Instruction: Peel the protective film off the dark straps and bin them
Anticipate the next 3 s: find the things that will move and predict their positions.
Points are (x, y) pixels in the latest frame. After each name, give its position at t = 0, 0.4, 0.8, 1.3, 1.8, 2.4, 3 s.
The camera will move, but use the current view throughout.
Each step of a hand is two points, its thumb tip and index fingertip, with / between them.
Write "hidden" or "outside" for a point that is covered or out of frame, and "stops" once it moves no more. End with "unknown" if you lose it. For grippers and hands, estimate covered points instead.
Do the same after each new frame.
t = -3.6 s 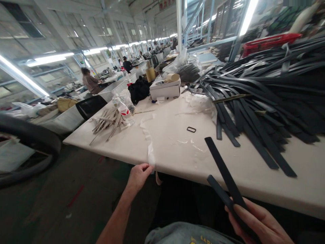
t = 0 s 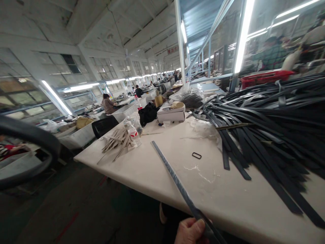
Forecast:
dark strap: (187, 199) (202, 217) (207, 225) (175, 202) (186, 189) outside outside
clear plastic film sleeve: (174, 178) (181, 184) (179, 181) hidden hidden hidden hidden
left hand: (206, 220)/(210, 226) (213, 224)/(218, 230) (206, 219)/(210, 223) (171, 176)/(171, 172) (191, 172)/(194, 170) outside outside

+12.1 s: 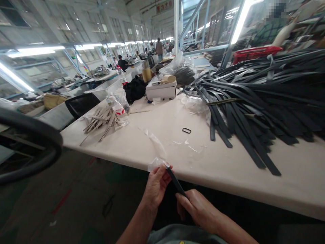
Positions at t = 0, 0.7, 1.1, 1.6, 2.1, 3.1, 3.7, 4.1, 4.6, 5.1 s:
dark strap: (178, 186) (176, 187) (179, 185) (179, 180) (185, 185) (169, 201) (166, 193) (169, 192) (168, 198) (158, 197)
clear plastic film sleeve: (159, 149) (159, 149) (157, 146) (161, 160) (165, 166) (135, 198) (144, 191) (146, 185) (150, 188) (154, 192)
left hand: (165, 165)/(166, 166) (169, 176)/(171, 176) (163, 176)/(164, 176) (182, 184)/(187, 185) (188, 190)/(191, 190) (146, 197)/(149, 199) (153, 190)/(155, 192) (146, 183)/(148, 184) (148, 186)/(151, 187) (148, 191)/(155, 189)
right hand: (176, 193)/(181, 219) (173, 194)/(178, 220) (189, 192)/(182, 179) (198, 195)/(190, 179) unknown

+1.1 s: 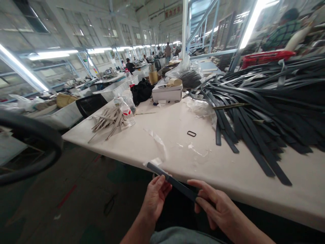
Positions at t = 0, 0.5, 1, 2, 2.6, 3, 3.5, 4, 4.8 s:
dark strap: (182, 188) (182, 183) (188, 188) (172, 203) (169, 194) (172, 194) (171, 200) (160, 198) (143, 183)
clear plastic film sleeve: (161, 148) (165, 162) (169, 168) (138, 198) (147, 192) (148, 186) (152, 189) (156, 193) (145, 166)
left hand: (166, 177)/(167, 177) (185, 187)/(190, 188) (191, 193)/(194, 194) (148, 197)/(151, 200) (155, 191)/(158, 193) (149, 184)/(150, 185) (151, 187)/(154, 189) (151, 191)/(158, 190) (143, 182)/(146, 175)
right hand: (192, 195)/(185, 182) (201, 199)/(193, 182) unknown

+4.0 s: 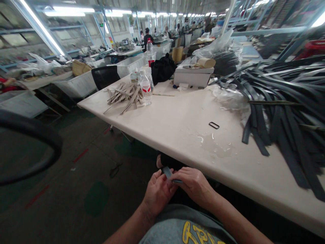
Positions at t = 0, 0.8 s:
dark strap: (172, 178) (160, 161)
clear plastic film sleeve: (167, 172) (161, 146)
left hand: (162, 170)/(168, 170) (159, 160)/(161, 154)
right hand: (173, 181)/(170, 182) (208, 167)/(198, 171)

